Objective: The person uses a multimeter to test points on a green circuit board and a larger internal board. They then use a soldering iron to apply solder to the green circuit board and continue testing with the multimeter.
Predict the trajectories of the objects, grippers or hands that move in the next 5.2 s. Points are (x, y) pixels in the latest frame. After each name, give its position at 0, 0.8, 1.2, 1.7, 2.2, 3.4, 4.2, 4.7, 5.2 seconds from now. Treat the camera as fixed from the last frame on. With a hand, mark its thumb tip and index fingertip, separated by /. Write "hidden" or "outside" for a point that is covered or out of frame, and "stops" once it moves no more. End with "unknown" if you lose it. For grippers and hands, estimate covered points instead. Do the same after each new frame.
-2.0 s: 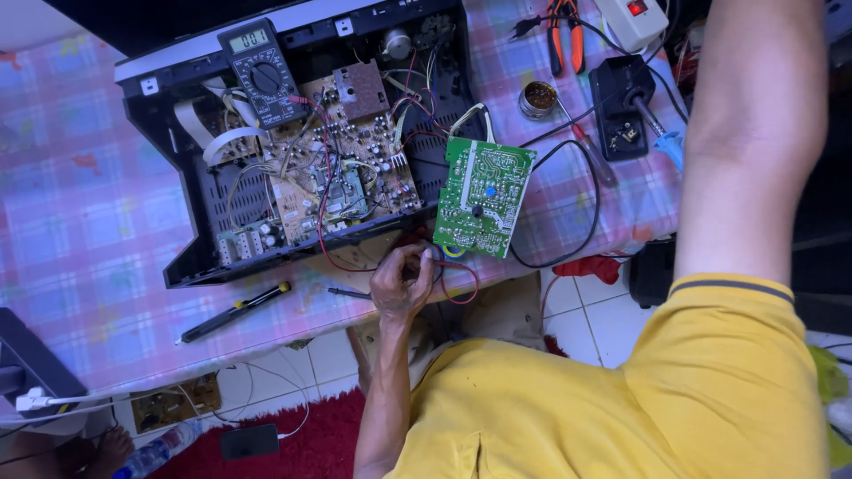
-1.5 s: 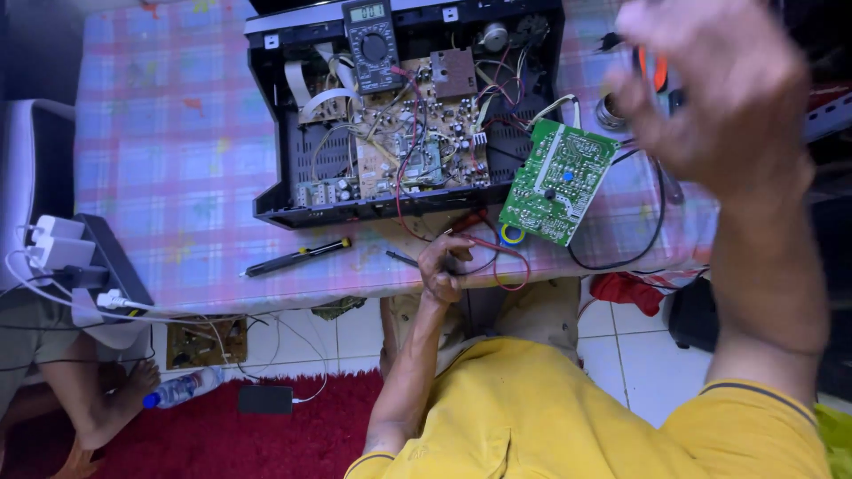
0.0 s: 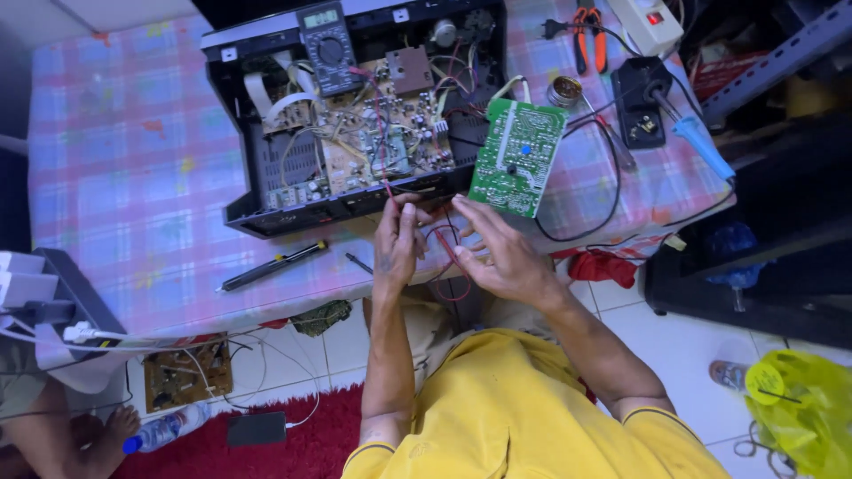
red multimeter probe with lead: (446, 246) (474, 279) (549, 280) (501, 282) (580, 266) (493, 311) (576, 182) (564, 160) (553, 159)
black multimeter probe with lead: (359, 263) hidden hidden hidden hidden (505, 280) (453, 172) (455, 160) (459, 155)
left hand: (405, 206)/(418, 197) (343, 182)/(350, 178) (346, 200)/(354, 193) (483, 317)/(462, 291) (504, 304)/(482, 308) (522, 298)/(540, 275) (491, 167)/(497, 136) (486, 154)/(492, 131) (486, 154)/(491, 142)
right hand: (456, 250)/(450, 202) (483, 298)/(470, 283) (559, 290)/(548, 278) (534, 295)/(522, 285) (565, 261)/(577, 236) (534, 270)/(530, 263) (607, 179)/(575, 169) (551, 152)/(550, 144) (541, 156)/(541, 149)

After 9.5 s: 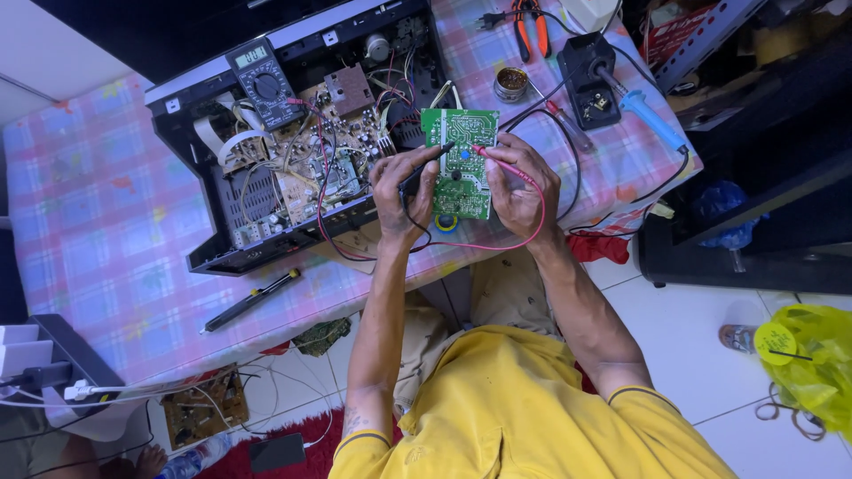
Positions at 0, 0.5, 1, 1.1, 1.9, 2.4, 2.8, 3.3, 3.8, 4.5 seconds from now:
red multimeter probe with lead: (502, 162) (494, 163) (495, 165) (495, 163) (496, 166) (514, 165) (505, 165) (505, 162) (503, 163) (533, 91)
black multimeter probe with lead: (422, 166) (424, 166) (425, 166) (426, 165) (427, 166) (429, 165) (431, 166) (433, 163) (431, 166) (380, 164)
left hand: (435, 163)/(437, 152) (437, 164)/(441, 152) (437, 163)/(442, 153) (437, 162)/(442, 153) (437, 164)/(442, 153) (439, 166)/(442, 154) (444, 165)/(446, 152) (442, 164)/(447, 153) (443, 165)/(448, 154) (383, 170)/(387, 154)
right hand: (488, 161)/(486, 153) (483, 162)/(480, 154) (482, 161)/(479, 154) (482, 161)/(479, 154) (482, 162)/(478, 155) (500, 159)/(497, 154) (493, 162)/(491, 155) (491, 161)/(489, 154) (491, 161)/(489, 154) (506, 80)/(493, 72)

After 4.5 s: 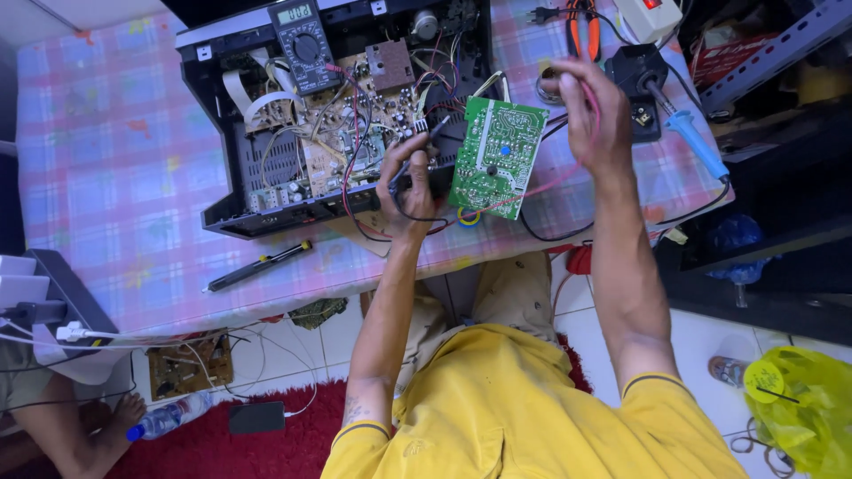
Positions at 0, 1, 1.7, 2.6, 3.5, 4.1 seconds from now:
red multimeter probe with lead: (588, 96) (524, 39) (604, 109) (578, 205) (572, 199) (566, 195)
black multimeter probe with lead: (418, 148) (419, 143) (440, 151) (458, 144) (419, 172) (410, 149)
white-sleeved wire bundle: (487, 84) (473, 52) (492, 87) stops
left hand: (421, 154)/(426, 138) (416, 153)/(420, 137) (449, 157)/(448, 139) (462, 151)/(465, 138) (431, 160)/(441, 155) (427, 143)/(438, 137)
right hand: (564, 80)/(550, 70) (495, 53)/(488, 33) (617, 126)/(602, 96) (575, 202)/(567, 186) (569, 202)/(571, 184) (561, 201)/(563, 180)

